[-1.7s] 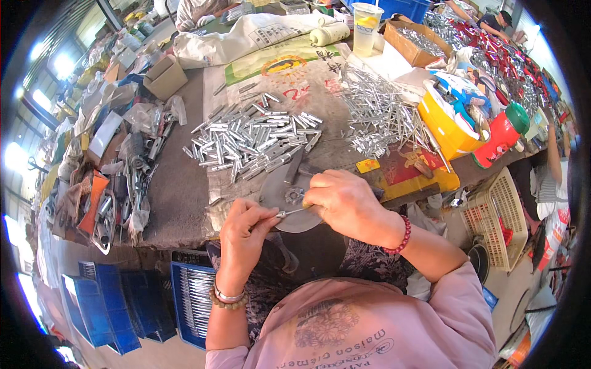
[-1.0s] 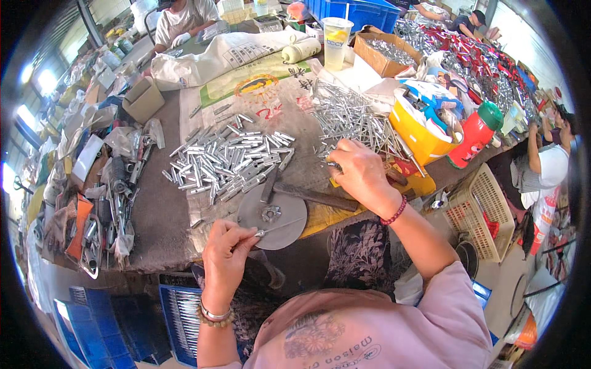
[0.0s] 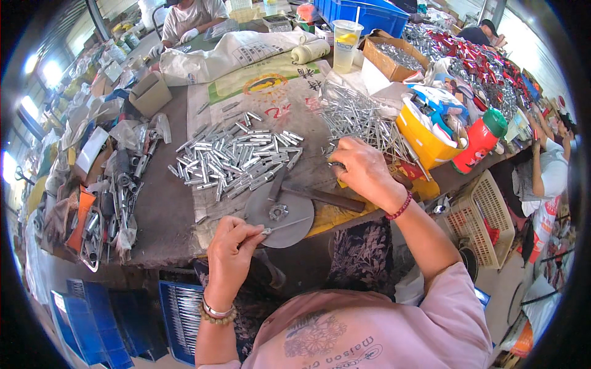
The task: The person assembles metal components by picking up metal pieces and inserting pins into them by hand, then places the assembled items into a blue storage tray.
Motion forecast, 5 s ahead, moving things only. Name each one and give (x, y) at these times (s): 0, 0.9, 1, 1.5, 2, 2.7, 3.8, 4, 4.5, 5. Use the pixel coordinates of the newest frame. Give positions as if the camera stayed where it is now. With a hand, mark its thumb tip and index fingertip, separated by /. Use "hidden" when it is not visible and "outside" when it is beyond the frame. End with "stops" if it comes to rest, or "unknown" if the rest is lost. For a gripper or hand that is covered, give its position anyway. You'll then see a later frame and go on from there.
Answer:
small hammer with dark handle: (310, 194) (310, 194) (310, 194) (310, 194) (310, 194) (310, 194) (293, 215) (293, 197) (301, 196) (301, 196)
silver cylindrical metal sleeve: (265, 232) hidden hidden hidden hidden (263, 231) (264, 230) (266, 231) (266, 233) (256, 245)
thin metal pin: (289, 224) hidden hidden hidden hidden (286, 223) (282, 223) (287, 222) (287, 251) (274, 268)
left hand: (259, 238)/(258, 229) (276, 224)/(266, 223) (274, 226)/(265, 225) (253, 242)/(251, 238) (248, 237)/(249, 231) (256, 236)/(255, 229) (260, 237)/(257, 230) (260, 237)/(259, 228) (255, 240)/(250, 223) (262, 258)/(239, 237)
right hand: (339, 169)/(336, 161) (290, 210)/(286, 204) (291, 210)/(289, 207) (268, 240)/(267, 236) (261, 242)/(264, 234) (321, 202)/(308, 187) (319, 235)/(291, 215) (315, 211)/(295, 192) (301, 267)/(301, 256) (289, 284)/(284, 273)

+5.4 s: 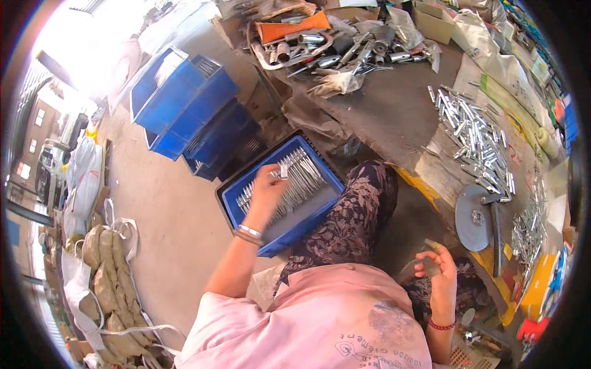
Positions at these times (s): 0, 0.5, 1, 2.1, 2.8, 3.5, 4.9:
silver cylindrical metal sleeve: (278, 173) (243, 197) hidden hidden hidden hidden hidden
left hand: (287, 183)/(278, 167) (243, 200)/(239, 194) (285, 133)/(284, 135) (438, 201)/(453, 190) (449, 215)/(453, 207) (446, 211)/(456, 207) (445, 216)/(451, 211)
right hand: (425, 257)/(426, 243) (420, 256)/(419, 244) (405, 259)/(404, 243) (514, 245)/(516, 245) (473, 245)/(473, 244) (473, 239)/(474, 237) (507, 234)/(507, 230)

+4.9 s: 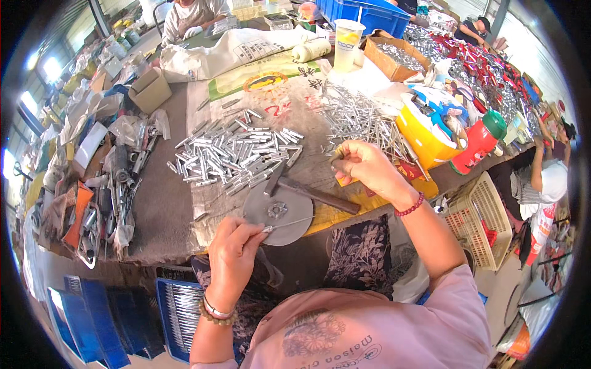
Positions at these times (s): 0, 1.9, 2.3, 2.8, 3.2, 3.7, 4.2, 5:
small hammer with dark handle: (308, 192) (332, 176) (298, 213) (301, 219) (295, 208) (303, 193) stops
silver cylindrical metal sleeve: (267, 230) (278, 221) (267, 227) (270, 227) (270, 226) (267, 231) (261, 240) (187, 344)
thin metal pin: (292, 223) (300, 219) (290, 220) (287, 222) (290, 220) (288, 241) (279, 265) hidden
left hand: (262, 236)/(258, 230) (274, 226)/(268, 227) (261, 233)/(258, 227) (262, 233)/(261, 227) (262, 232)/(259, 224) (262, 234)/(261, 220) (265, 251)/(244, 230) (186, 345)/(180, 344)
right hand: (335, 168)/(333, 165) (353, 185)/(348, 167) (333, 221)/(300, 206) (326, 235)/(300, 218) (321, 226)/(295, 206) (305, 254)/(306, 244) (289, 281)/(284, 268) (295, 267)/(285, 253)

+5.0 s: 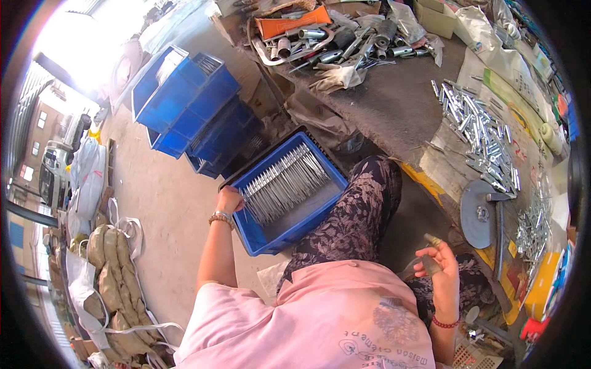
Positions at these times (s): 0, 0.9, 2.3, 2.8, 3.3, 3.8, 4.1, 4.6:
silver cylindrical metal sleeve: hidden hidden (448, 197) (460, 209) (459, 206) (458, 210) stops
left hand: (240, 196)/(236, 190) (367, 127)/(369, 121) (444, 199)/(449, 192) (454, 211)/(459, 204) (453, 209)/(463, 201) (450, 207)/(457, 201) stops
right hand: (425, 255)/(427, 238) (411, 261)/(409, 243) (523, 219)/(530, 216) (474, 235)/(477, 232) (473, 233)/(476, 228) (472, 228)/(475, 224) (471, 227)/(472, 227) (516, 247)/(516, 244)

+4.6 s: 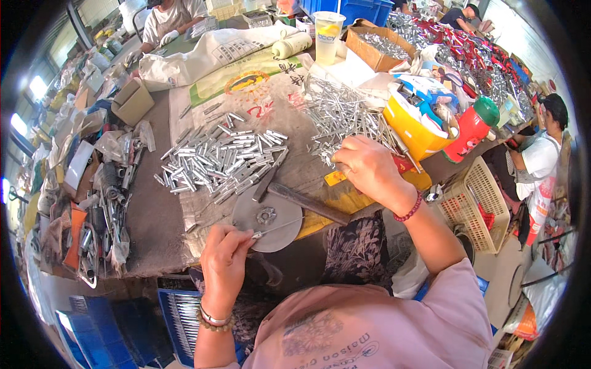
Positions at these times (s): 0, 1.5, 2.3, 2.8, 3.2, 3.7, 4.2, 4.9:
small hammer with dark handle: (299, 198) (299, 198) (299, 198) (288, 196) (283, 220) (280, 234) (286, 222) (278, 195)
thin metal pin: (279, 227) (281, 225) (282, 226) (283, 227) (276, 226) (292, 220) (277, 229) (286, 231)
right hand: (344, 164)/(340, 164) (273, 229)/(254, 206) (258, 242)/(237, 222) (306, 207)/(291, 187) (311, 231)/(278, 218) (311, 240)/(278, 231) (315, 231)/(282, 218) (311, 204)/(286, 194)

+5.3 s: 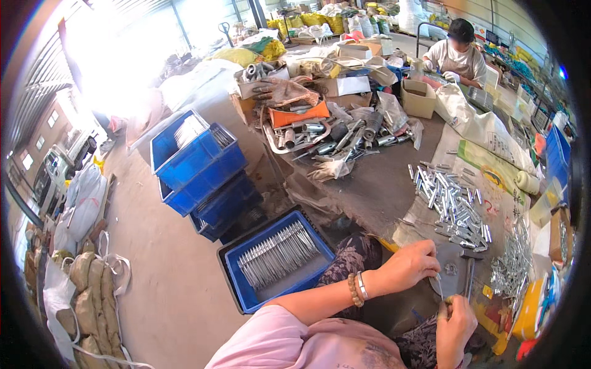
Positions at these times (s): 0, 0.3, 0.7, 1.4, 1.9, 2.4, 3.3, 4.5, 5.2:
silver cylindrical metal sleeve: (437, 276) (443, 276) (426, 276) (270, 241) (241, 260) hidden hidden hidden hidden
thin metal pin: (441, 292) (441, 297) (417, 300) hidden hidden hidden hidden hidden hidden
silver cylindrical metal sleeve: hidden hidden hidden hidden hidden hidden (424, 185) (433, 267) (429, 269)
left hand: (432, 277)/(434, 269) (436, 280)/(448, 269) (416, 278)/(420, 256) (275, 249)/(269, 237) (239, 258)/(239, 258) (257, 210)/(258, 209) (424, 196)/(427, 181) (428, 268)/(434, 262) (422, 271)/(429, 266)
right hand: (444, 309)/(450, 304) (437, 317)/(441, 310) (409, 317)/(414, 306) (396, 312)/(401, 295) (393, 314)/(395, 300) (394, 316)/(394, 305) (450, 316)/(455, 306) (449, 289)/(450, 289) (436, 287)/(438, 282)

